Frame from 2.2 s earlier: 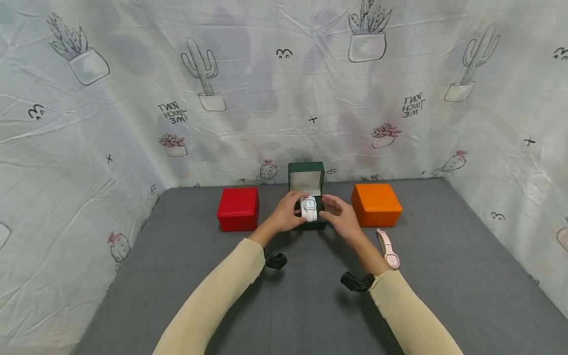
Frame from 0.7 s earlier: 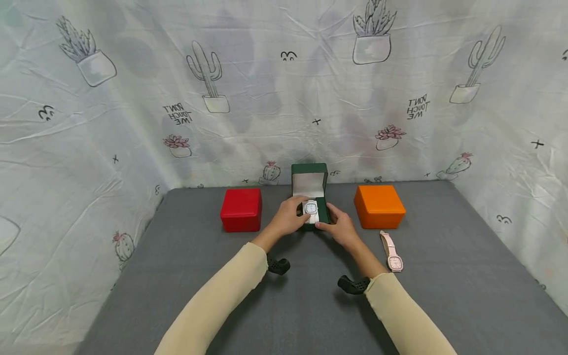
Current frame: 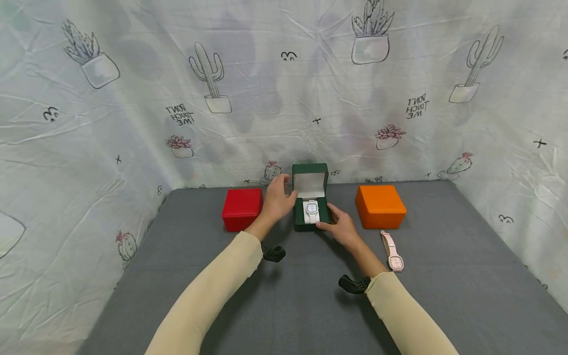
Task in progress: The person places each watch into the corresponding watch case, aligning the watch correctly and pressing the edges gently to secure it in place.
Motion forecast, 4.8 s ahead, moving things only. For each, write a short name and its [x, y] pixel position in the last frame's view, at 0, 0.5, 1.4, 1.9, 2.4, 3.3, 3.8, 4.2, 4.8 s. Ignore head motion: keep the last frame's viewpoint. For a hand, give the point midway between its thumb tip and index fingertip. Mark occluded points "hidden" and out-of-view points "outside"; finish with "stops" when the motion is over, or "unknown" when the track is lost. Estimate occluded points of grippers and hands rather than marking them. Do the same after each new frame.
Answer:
left hand: [290, 184] [297, 174] [294, 171] [297, 176] [300, 183] [307, 192] [306, 202] [306, 207] [306, 213]

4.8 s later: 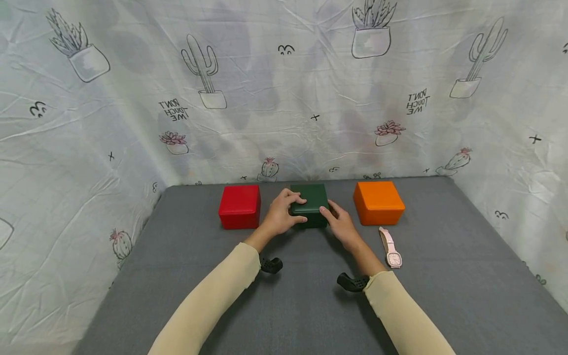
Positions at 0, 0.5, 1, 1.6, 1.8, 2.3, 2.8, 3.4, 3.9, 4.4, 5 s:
left hand: [304, 211] [304, 211] [305, 211] [320, 205] [326, 205] [342, 212] [353, 213] [364, 214] [369, 215] [372, 214] [378, 212]
right hand: [320, 203] [321, 204] [322, 203] [338, 192] [346, 189] [371, 191] [387, 198] [391, 202] [394, 205] stops

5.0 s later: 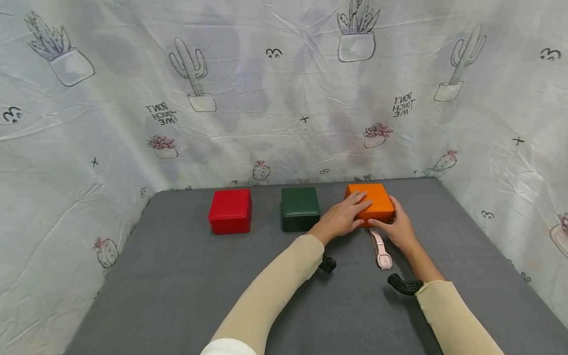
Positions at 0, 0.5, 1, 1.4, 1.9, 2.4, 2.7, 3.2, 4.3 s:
left hand: [367, 213] [369, 212] [368, 209] [369, 207] [370, 206] [372, 200] [371, 196] [370, 187] [358, 165]

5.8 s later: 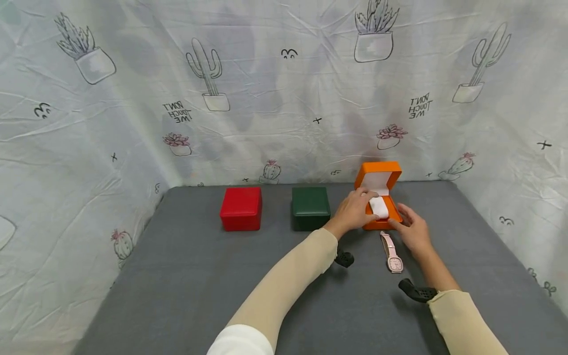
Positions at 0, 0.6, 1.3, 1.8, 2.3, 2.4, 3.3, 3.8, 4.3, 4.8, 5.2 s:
white watch cushion: [379, 208] [380, 209] [381, 211] [382, 207] [386, 203] [385, 206] [372, 220] [366, 228] [365, 232] [366, 236] [367, 237]
left hand: [378, 207] [380, 210] [383, 211] [384, 208] [388, 207] [388, 209] [373, 225] [368, 232] [367, 236] [367, 241] [368, 242]
right hand: [394, 211] [393, 212] [392, 211] [394, 213] [395, 212] [397, 212] [402, 219] [393, 248] [391, 260] [390, 260] [390, 252]

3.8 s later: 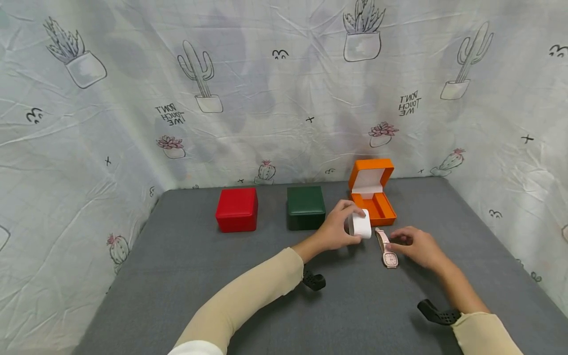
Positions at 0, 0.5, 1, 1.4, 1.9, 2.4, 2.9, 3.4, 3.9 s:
white watch cushion: [360, 224] [359, 228] [361, 232] [362, 233] [362, 231] [359, 233] [356, 235] [349, 239] [345, 238]
pink watch: [387, 249] [386, 250] [384, 244] [385, 240] [382, 236] [364, 282] [364, 282] [364, 282] [360, 252]
left hand: [363, 228] [361, 232] [362, 237] [363, 238] [362, 236] [361, 238] [358, 239] [350, 244] [346, 244]
right hand: [387, 243] [385, 255] [384, 255] [384, 247] [385, 234] [378, 234] [370, 244] [372, 275] [368, 253]

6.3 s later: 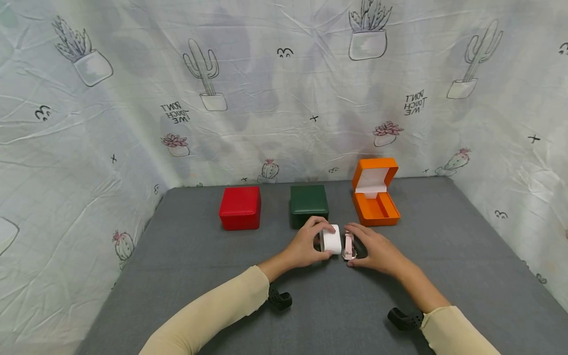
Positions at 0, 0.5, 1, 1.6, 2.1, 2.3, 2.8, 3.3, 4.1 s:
white watch cushion: [331, 239] [330, 238] [330, 240] [330, 239] [333, 232] [335, 230] [338, 232] [342, 235] [342, 234]
pink watch: [349, 247] [349, 239] stops
right hand: [345, 247] [346, 236] [346, 238] [344, 236] [349, 232] stops

